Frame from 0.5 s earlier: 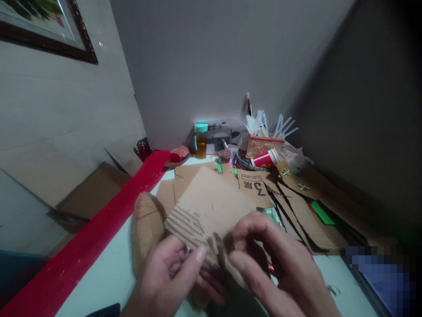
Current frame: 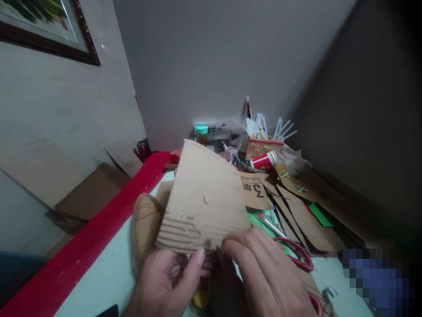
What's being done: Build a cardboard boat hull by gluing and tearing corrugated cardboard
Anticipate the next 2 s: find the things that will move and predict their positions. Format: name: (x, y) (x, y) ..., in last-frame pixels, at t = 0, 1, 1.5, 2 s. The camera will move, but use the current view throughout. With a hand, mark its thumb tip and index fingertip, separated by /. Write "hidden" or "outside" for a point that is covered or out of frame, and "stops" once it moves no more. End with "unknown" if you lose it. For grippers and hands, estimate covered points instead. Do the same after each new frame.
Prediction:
peeled corrugated cardboard piece: (201, 203) (192, 204) (194, 208) (205, 213)
left hand: (220, 254)/(212, 259) (218, 246)/(215, 249) unknown
right hand: (236, 256)/(221, 252) (230, 245)/(229, 257) (237, 244)/(237, 256) (230, 252)/(233, 258)

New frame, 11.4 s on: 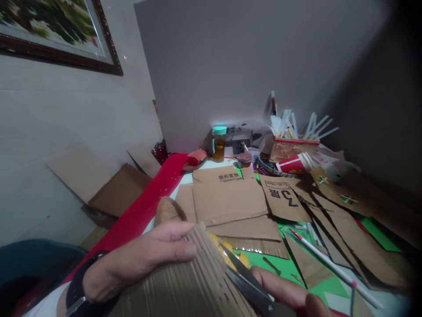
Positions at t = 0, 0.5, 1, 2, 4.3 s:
peeled corrugated cardboard piece: (188, 284) (203, 314) (206, 287) (203, 283) (220, 296)
red-handled scissors: hidden hidden (291, 245) (297, 237) (297, 237)
left hand: (203, 248)/(221, 244) (220, 298)/(240, 293) (205, 234)/(218, 221) (204, 251)/(211, 232) (202, 228)/(211, 225)

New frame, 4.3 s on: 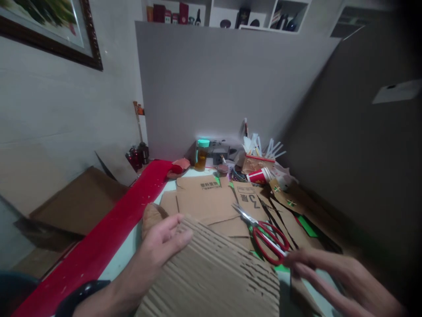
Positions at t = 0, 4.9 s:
peeled corrugated cardboard piece: (211, 275) (188, 280)
left hand: (196, 225)/(202, 223) (203, 251)/(187, 268)

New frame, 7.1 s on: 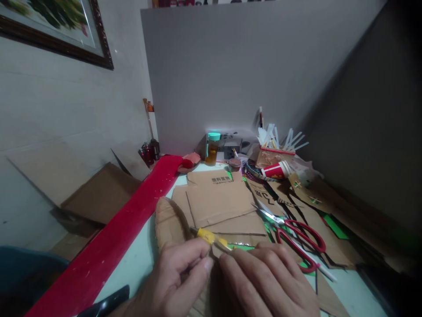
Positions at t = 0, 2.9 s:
peeled corrugated cardboard piece: (210, 291) (213, 205)
left hand: (212, 253)/(198, 280) (220, 250)/(223, 255)
right hand: (235, 272)/(221, 260) (266, 217)/(261, 226)

